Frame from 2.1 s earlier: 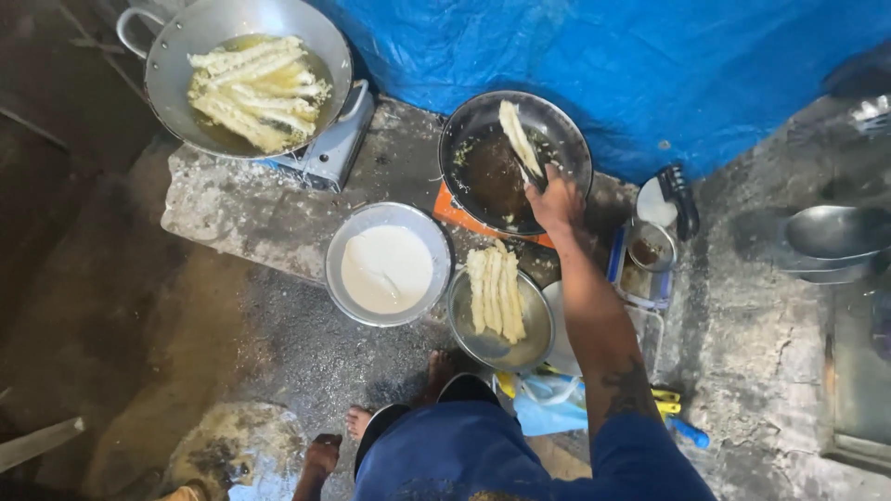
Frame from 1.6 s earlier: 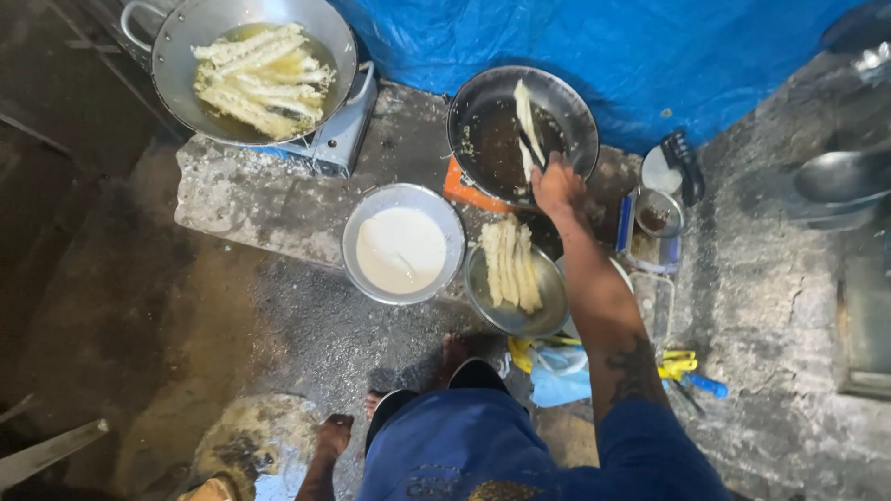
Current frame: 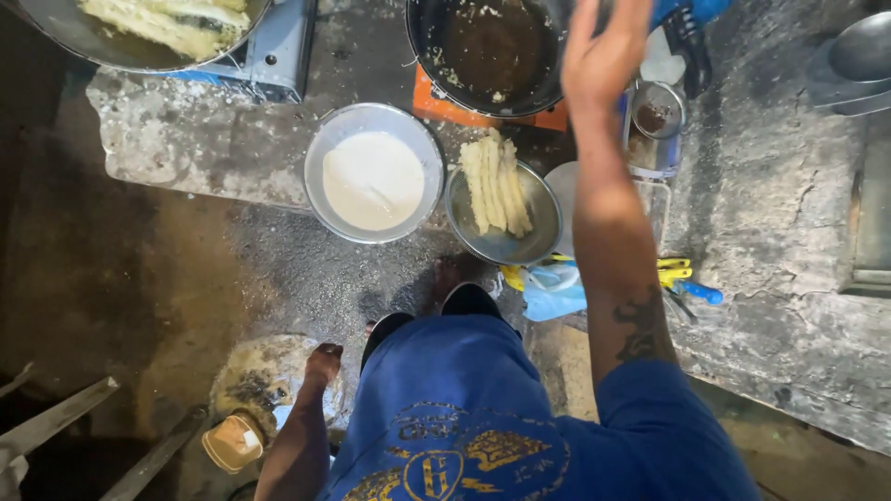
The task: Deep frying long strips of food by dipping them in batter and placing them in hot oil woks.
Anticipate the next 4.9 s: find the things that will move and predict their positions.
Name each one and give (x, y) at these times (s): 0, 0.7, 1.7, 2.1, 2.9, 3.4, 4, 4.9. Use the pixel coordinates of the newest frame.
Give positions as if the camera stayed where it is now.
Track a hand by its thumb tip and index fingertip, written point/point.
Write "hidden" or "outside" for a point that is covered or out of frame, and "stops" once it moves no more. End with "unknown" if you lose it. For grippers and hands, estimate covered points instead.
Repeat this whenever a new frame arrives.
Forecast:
black kitchen tongs: hidden (542, 212) (592, 153) (593, 137) (567, 27) (304, 4) (160, 26) (100, 11)
metal strainer bowl: (503, 212) (503, 212) (505, 206) (506, 214) (317, 200) (168, 166) (161, 158) (185, 162)
battered fried strip: hidden (523, 185) (538, 183) (534, 188) (318, 143) (154, 120) (129, 113) (168, 121)
left hand: (345, 343)/(339, 343) (360, 318)/(350, 320) (473, 226)/(447, 202) (472, 234)/(443, 210) (312, 271)/(268, 252) (162, 217)/(137, 214) (125, 189)/(102, 191) (135, 201)/(114, 189)

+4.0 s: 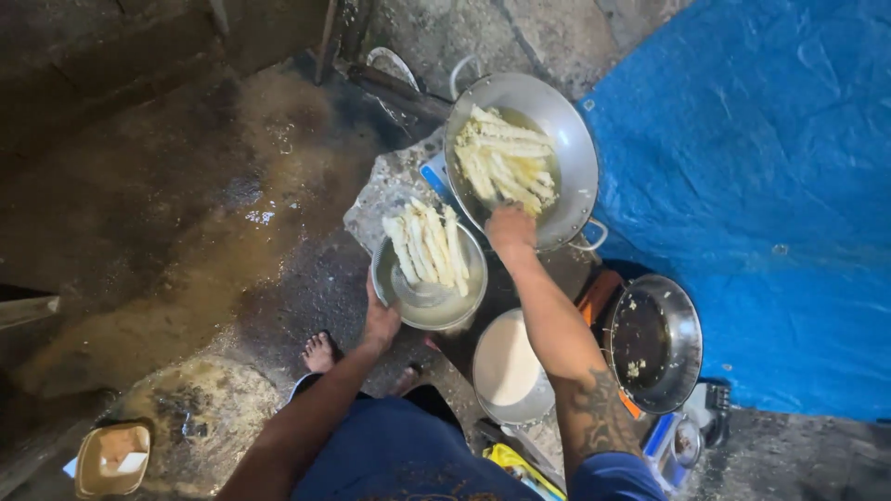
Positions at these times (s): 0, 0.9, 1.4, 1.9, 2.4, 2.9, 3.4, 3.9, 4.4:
black kitchen tongs: (498, 206) (495, 191) (532, 176) (550, 195) (565, 209) (453, 300) (544, 220) (535, 199) (529, 199)
battered fried strip: hidden hidden (529, 130) (560, 149) (595, 155) (447, 247) hidden hidden hidden
left hand: (407, 290)/(374, 266) (383, 285)/(371, 261) (387, 258)/(375, 252) (388, 269)/(378, 258) (397, 280)/(384, 243) (392, 277)/(381, 244) (407, 272)/(390, 240) (409, 278)/(393, 240) (405, 282)/(390, 246)
right hand: (489, 216)/(504, 220) (505, 199)/(511, 196) (535, 202)/(547, 185) (543, 215)/(566, 201) (550, 226)/(580, 220) (444, 312)/(462, 313) (541, 234)/(562, 235) (530, 218)/(551, 211) (532, 214)/(535, 199)

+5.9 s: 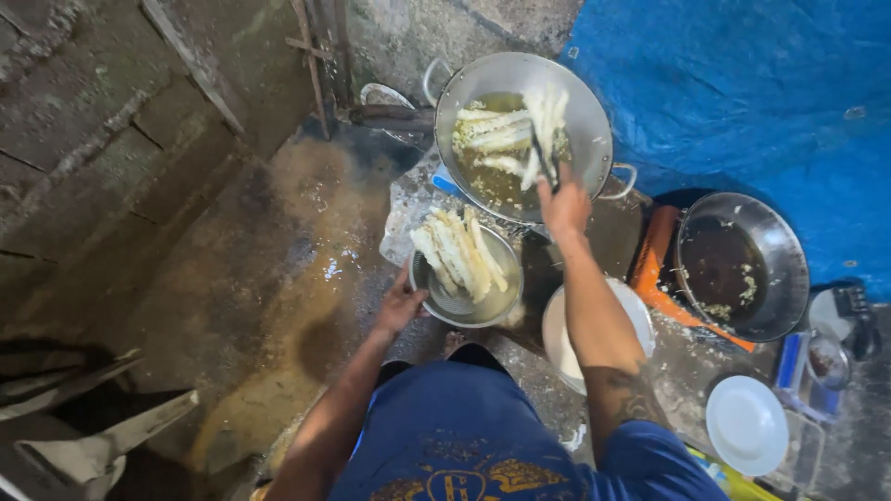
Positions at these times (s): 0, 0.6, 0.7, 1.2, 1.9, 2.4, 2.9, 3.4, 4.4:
black kitchen tongs: (546, 157) (551, 172) (548, 173) (458, 293) (548, 140) (528, 121) (536, 132) (581, 110) hidden
bunch of battered fried strips: (543, 128) (556, 138) (558, 129) (455, 250) hidden hidden hidden hidden hidden
battered fried strip: hidden hidden hidden hidden hidden hidden (514, 141) (570, 68) (602, 69)
right hand: (545, 173)/(565, 158) (543, 191)/(570, 179) (538, 203)/(564, 187) (443, 316)/(464, 293) (563, 155)/(564, 153) (542, 114)/(541, 119) (552, 134)/(550, 121) (584, 129)/(599, 114) (625, 133)/(663, 114)

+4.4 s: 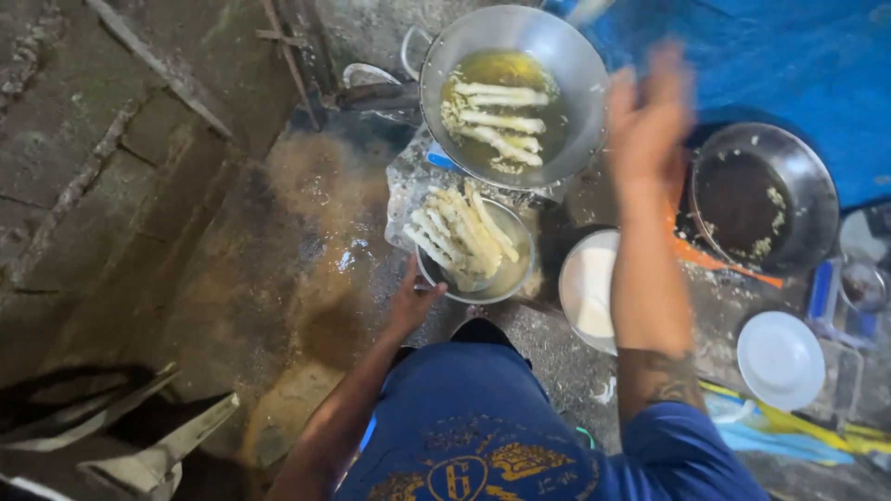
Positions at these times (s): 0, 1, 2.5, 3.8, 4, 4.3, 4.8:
black kitchen tongs: hidden (551, 193) (511, 138) (512, 130) (518, 128) (500, 126) (492, 126)
battered fried strip: (589, 10) (483, 231) hidden hidden hidden hidden hidden
bunch of battered fried strips: (501, 122) (501, 122) (499, 124) (491, 129) (491, 124) (480, 126) (478, 124)
right hand: (621, 77)/(661, 49) (545, 213)/(584, 213) (526, 141)/(538, 104) (526, 140)/(532, 127) (528, 143)/(533, 125) (510, 138)/(515, 117) (501, 134)/(514, 117)

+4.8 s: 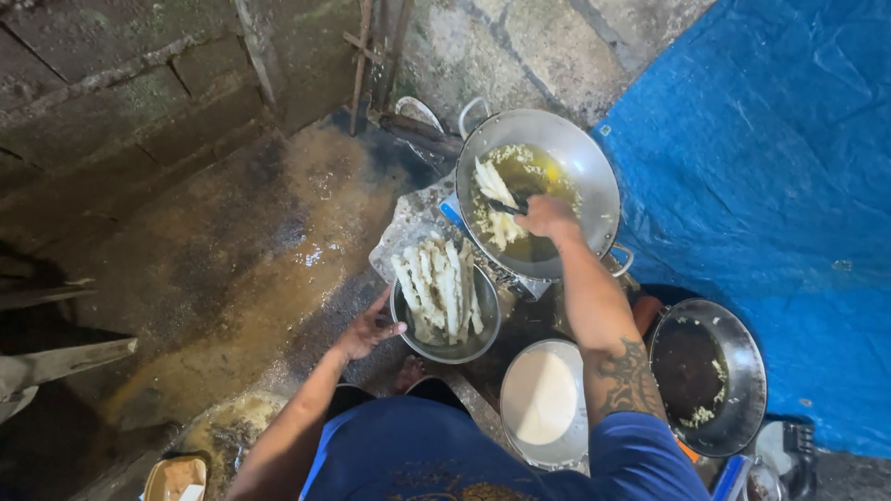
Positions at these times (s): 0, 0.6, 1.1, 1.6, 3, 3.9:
black kitchen tongs: (508, 207) (531, 192) (596, 173) (722, 170) hidden (539, 258)
bunch of battered fried strips: (497, 200) (519, 174) (594, 136) (662, 130) hidden (541, 231)
right hand: (513, 218)/(529, 209) (532, 218)/(547, 205) (580, 199)/(610, 184) (693, 173)/(749, 158) unknown

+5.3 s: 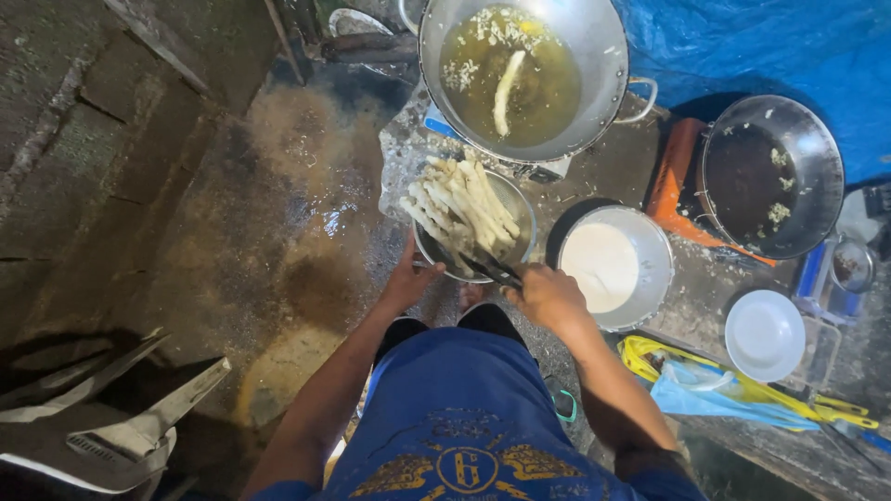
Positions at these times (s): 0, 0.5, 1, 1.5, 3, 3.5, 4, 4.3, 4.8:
black kitchen tongs: (490, 267) (561, 172) (511, 75) (530, 62) hidden (622, 70) (490, 272) (503, 259) (512, 253)
battered fried strip: (507, 92) (507, 92) (509, 76) (515, 17) hidden hidden hidden hidden hidden
left hand: (453, 256)/(414, 225) (459, 262)/(418, 223) (454, 262)/(413, 226) (448, 264)/(410, 230) (352, 334)/(340, 325) (345, 356)/(328, 345) (351, 331)/(337, 317) (398, 304)/(389, 292) (461, 266)/(430, 235)
right hand: (501, 298)/(516, 289) (558, 193)/(579, 199) (520, 81)/(535, 95) (530, 89)/(545, 85) unknown

